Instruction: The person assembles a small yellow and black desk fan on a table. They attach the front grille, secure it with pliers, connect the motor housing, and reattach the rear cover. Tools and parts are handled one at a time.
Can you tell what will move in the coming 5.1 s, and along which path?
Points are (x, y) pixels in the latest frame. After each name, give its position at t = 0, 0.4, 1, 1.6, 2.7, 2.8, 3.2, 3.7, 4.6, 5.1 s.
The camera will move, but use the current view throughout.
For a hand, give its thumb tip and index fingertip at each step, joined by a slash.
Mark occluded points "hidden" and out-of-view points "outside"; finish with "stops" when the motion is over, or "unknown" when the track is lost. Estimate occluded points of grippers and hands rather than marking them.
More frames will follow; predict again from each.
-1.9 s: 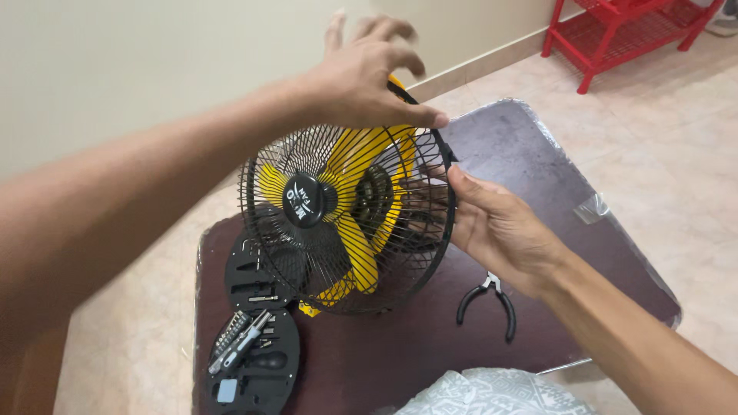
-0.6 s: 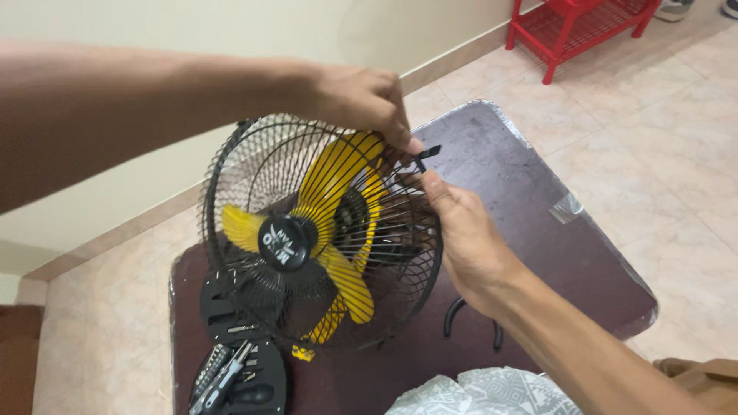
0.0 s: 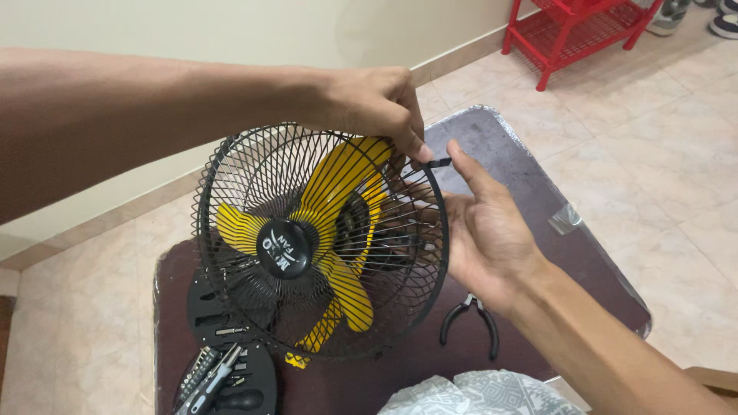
yellow and black desk fan: (323, 240) (317, 243) (317, 243) (305, 230) (275, 231) (276, 233) (287, 231) (303, 219) (286, 222) (281, 221)
left hand: (421, 160)/(402, 162) (414, 159)/(411, 164) (415, 159)/(395, 133) (297, 231)/(276, 206) (219, 338)/(253, 323) (236, 348)/(271, 322) (184, 352)/(269, 323) (248, 335)/(286, 329) (263, 336)/(286, 335) (241, 337)/(253, 328)
right hand: (456, 143)/(388, 190) (448, 156)/(388, 180) (436, 175)/(402, 179) (419, 179)/(379, 202) (414, 266)/(397, 271) (413, 305)/(391, 300) (414, 288)/(396, 285) (356, 315)/(372, 300) (339, 321)/(365, 290) (349, 311)/(378, 279)

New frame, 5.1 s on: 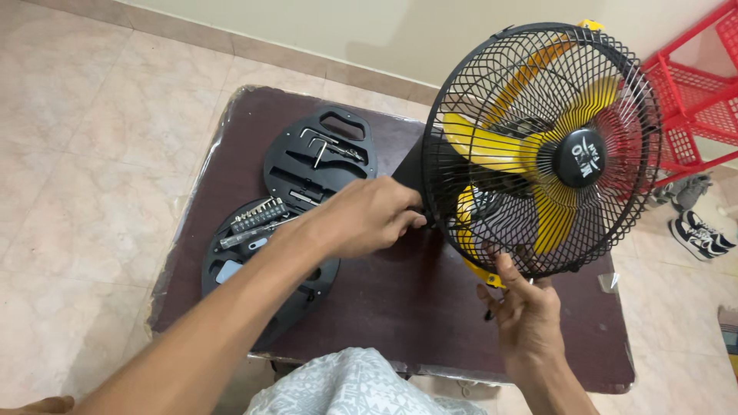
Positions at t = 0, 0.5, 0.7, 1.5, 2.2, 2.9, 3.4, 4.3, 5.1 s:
yellow and black desk fan: (530, 159) (529, 156) (537, 173) (513, 167) (538, 173) (557, 178) (557, 168) (565, 167) (545, 169)
black-handled needle-nose pliers: (489, 314) (489, 314) (489, 314) (497, 307) (504, 302) (514, 308) (527, 312) (527, 311) (504, 308)
left hand: (421, 218)/(415, 219) (416, 204)/(420, 172) (430, 177)/(416, 134) (481, 167)/(472, 170) (521, 190)/(500, 183) (596, 163)/(530, 164) (600, 165)/(532, 166) (549, 264)/(531, 188) (509, 253)/(508, 188)
right hand: (505, 258)/(514, 251) (503, 260)/(515, 247) (521, 271)/(531, 249) (481, 270)/(508, 249) (471, 299)/(515, 311) (496, 310)/(483, 274) (516, 317)/(487, 282) (471, 309)/(499, 301) (447, 308)/(474, 303)

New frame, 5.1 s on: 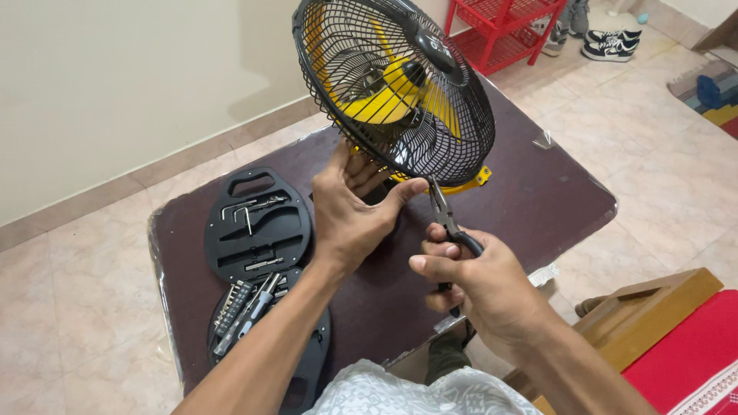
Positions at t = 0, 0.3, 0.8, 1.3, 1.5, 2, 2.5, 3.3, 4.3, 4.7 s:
yellow and black desk fan: (394, 101) (392, 101) (389, 103) (390, 105) (391, 105) (390, 105) (391, 107) (376, 108) (387, 109) (394, 110)
black-handled needle-nose pliers: (451, 228) (436, 233) (404, 235) (424, 301) (403, 284) (413, 253) (416, 253) (392, 246) (494, 204) (450, 196)
left hand: (423, 185)/(385, 137) (420, 189)/(380, 140) (412, 201)/(370, 141) (414, 209)/(374, 140) (416, 212)/(372, 141) (413, 212)/(372, 147) (415, 212)/(374, 145) (424, 198)/(334, 122) (345, 34)/(341, 66) (360, 42)/(364, 97)
right hand: (415, 263)/(434, 241) (415, 268)/(433, 252) (427, 231)/(409, 240) (450, 279)/(433, 311) (468, 239)/(439, 299) (404, 266)/(418, 278) (392, 275)/(425, 279) (405, 297)/(435, 270) (492, 201)/(518, 184) (487, 178)/(435, 170)

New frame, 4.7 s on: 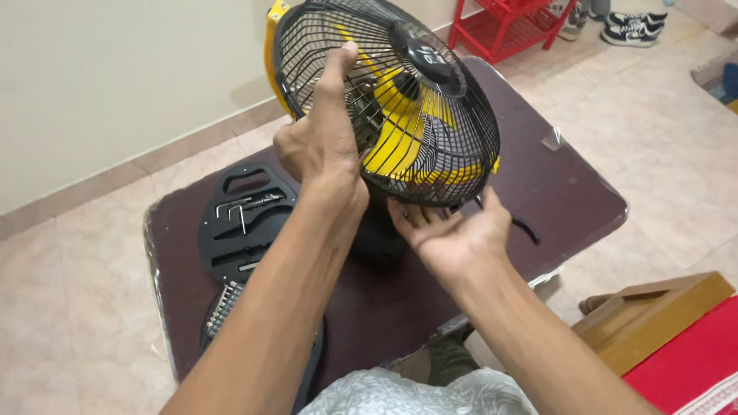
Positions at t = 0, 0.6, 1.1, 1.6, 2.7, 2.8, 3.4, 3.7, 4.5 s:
yellow and black desk fan: (390, 115) (392, 112) (397, 114) (403, 121) (408, 123) (406, 119) (398, 114) (405, 116) (410, 113)
left hand: (348, 46)/(356, 103) (366, 49)/(364, 92) (367, 54)/(376, 128) (408, 78)/(357, 123) (316, 20)/(337, 25) (310, 22)/(327, 38) (289, 29)/(312, 53) (285, 27)/(300, 62) (301, 25)/(321, 53)
right hand: (488, 187)/(434, 175) (521, 162)/(443, 133) (524, 158)/(445, 123) (510, 147)/(459, 120) (527, 117)/(478, 118) (524, 113)/(477, 111) (517, 101)/(469, 92) (523, 94)/(469, 105) (529, 124)/(476, 108)

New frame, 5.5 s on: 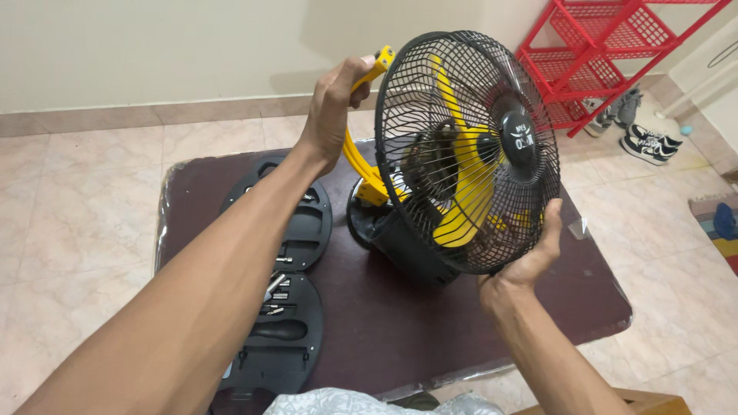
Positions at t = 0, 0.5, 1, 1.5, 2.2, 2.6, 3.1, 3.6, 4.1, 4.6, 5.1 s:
yellow and black desk fan: (447, 167) (444, 169) (447, 164) (423, 167) (423, 164) (427, 165) (470, 162) (465, 194) (478, 177) (464, 188) (473, 190)
left hand: (362, 59)/(358, 92) (355, 59)/(356, 90) (360, 183)/(347, 165) (344, 185)/(314, 166) (347, 162)/(341, 142) (336, 135)/(344, 140) (390, 100)/(377, 127) (394, 156)/(381, 175) (449, 101)/(425, 94) (474, 112)/(445, 105) (479, 106)/(449, 91)
right hand: (563, 200)/(520, 172) (563, 183)/(512, 175) (509, 265)/(484, 261) (534, 172)/(486, 199) (553, 160)/(507, 155) (553, 170)/(515, 167) (533, 203)/(505, 214) (521, 205)/(487, 214) (450, 254)/(444, 230) (460, 246)/(440, 243) (539, 205)/(523, 206)

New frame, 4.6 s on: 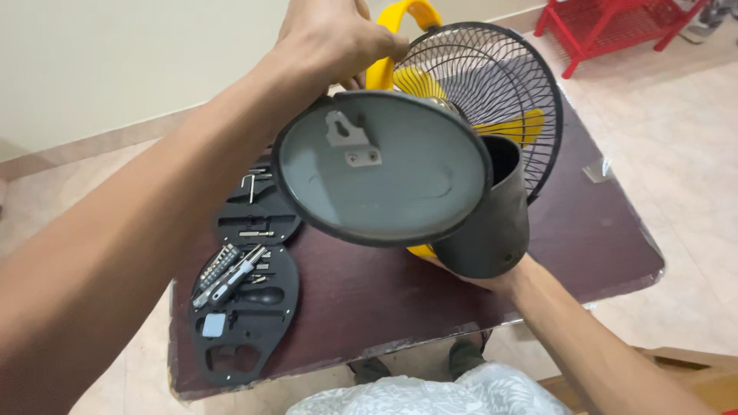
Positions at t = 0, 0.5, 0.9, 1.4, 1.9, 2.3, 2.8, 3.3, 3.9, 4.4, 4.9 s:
yellow and black desk fan: (432, 138) (457, 136) (439, 147) (435, 154) (439, 150) (440, 161) (449, 176) (459, 172) stops
left hand: (403, 51)/(375, 50) (440, 36)/(405, 28) (371, 62)/(354, 63) (350, 104)/(332, 113) (351, 113)/(340, 117) (350, 127)/(340, 131) (363, 139)/(346, 132) (575, 220)/(472, 141) (492, 176)/(452, 147) (661, 212)/(631, 173) outside
right hand: (450, 201)/(438, 199) (544, 140)/(535, 143) (523, 149)/(525, 150) (526, 144)/(536, 151) (528, 144)/(522, 155) (535, 150)/(528, 169) (566, 182)/(549, 192) (519, 274)/(530, 250) (543, 242)/(544, 245) (541, 238)/(540, 246) (540, 239)/(541, 250)

